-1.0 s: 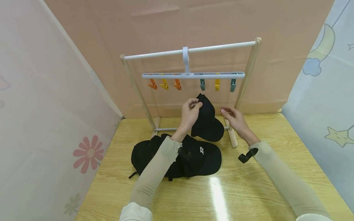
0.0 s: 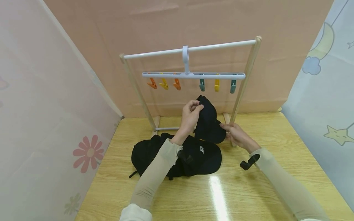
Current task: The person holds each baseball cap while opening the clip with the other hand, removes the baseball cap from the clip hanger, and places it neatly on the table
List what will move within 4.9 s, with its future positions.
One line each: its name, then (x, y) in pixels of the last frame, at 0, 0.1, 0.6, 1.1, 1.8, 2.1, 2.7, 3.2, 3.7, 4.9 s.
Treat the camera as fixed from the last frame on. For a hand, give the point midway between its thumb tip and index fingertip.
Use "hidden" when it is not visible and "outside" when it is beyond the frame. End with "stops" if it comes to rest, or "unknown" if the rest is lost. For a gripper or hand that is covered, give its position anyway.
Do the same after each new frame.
black baseball cap with thin white logo: (209, 122) (209, 122) (213, 124) (216, 128) (221, 133) (224, 135) (222, 141) (222, 144) (221, 147) (218, 151)
left hand: (206, 104) (206, 105) (206, 108) (207, 113) (209, 121) (212, 123) (209, 132) (209, 135) (207, 138) (203, 143)
right hand: (223, 127) (223, 127) (231, 126) (236, 129) (244, 132) (246, 133) (244, 138) (244, 140) (243, 143) (239, 146)

